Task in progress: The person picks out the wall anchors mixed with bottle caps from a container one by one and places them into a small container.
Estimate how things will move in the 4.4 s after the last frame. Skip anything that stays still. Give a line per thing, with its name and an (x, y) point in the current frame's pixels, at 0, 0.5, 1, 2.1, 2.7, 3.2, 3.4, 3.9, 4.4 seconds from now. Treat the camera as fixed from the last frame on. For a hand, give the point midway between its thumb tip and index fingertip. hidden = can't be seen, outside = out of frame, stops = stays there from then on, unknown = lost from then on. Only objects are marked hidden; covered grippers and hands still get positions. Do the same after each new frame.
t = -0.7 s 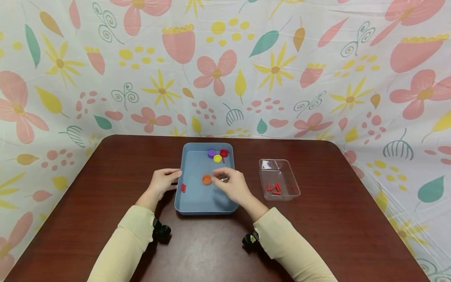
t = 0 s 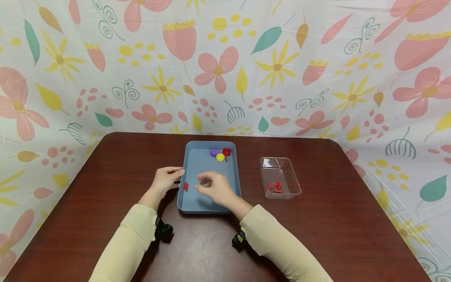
right hand: (204, 183) (196, 185) (194, 185) (193, 189) (193, 192) (192, 194) (193, 195) (192, 194) (192, 189)

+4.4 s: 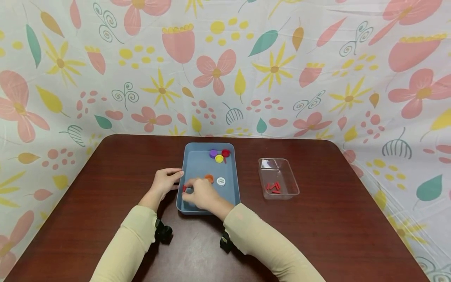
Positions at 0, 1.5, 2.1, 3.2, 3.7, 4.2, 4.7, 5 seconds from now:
red wall anchor: (185, 189) (216, 178) (242, 171) (271, 183) hidden hidden hidden hidden
right hand: (191, 190) (222, 179) (248, 173) (279, 167) (266, 167) (252, 168) (236, 170) (227, 171)

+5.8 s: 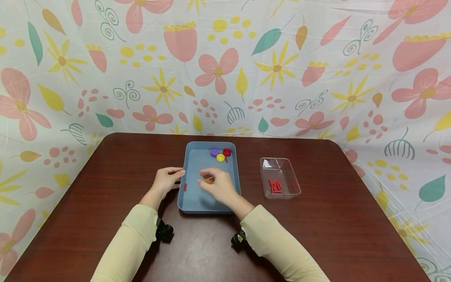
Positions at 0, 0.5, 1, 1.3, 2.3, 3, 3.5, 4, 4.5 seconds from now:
red wall anchor: (185, 186) (185, 186) (185, 186) (185, 186) (185, 186) (186, 190) (187, 187) (190, 184) (202, 180)
right hand: (206, 176) (198, 178) (195, 183) (194, 185) (191, 191) (192, 194) (194, 189) (196, 186) (209, 183)

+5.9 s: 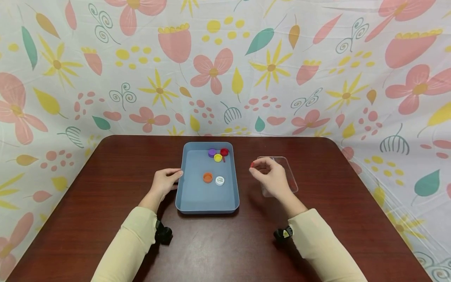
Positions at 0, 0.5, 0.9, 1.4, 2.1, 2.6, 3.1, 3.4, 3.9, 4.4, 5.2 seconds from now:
red wall anchor: (252, 164) (274, 163) (265, 178) stops
right hand: (259, 167) (281, 163) (279, 162) (265, 159) (248, 154) (240, 154) (234, 157) (232, 157) (231, 158) stops

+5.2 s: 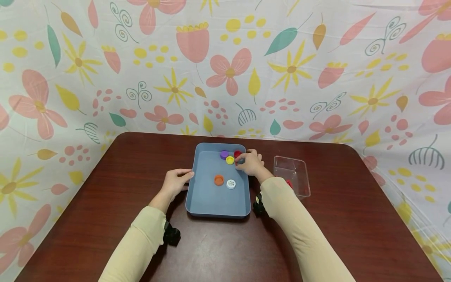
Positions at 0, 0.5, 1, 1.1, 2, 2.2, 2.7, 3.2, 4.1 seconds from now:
red wall anchor: (236, 163) (236, 163) (236, 162) (237, 161) (245, 154) (249, 153) (261, 153) (282, 158) hidden
right hand: (243, 164) (243, 167) (244, 166) (244, 164) (252, 155) (256, 154) (269, 155) (288, 158) (302, 166)

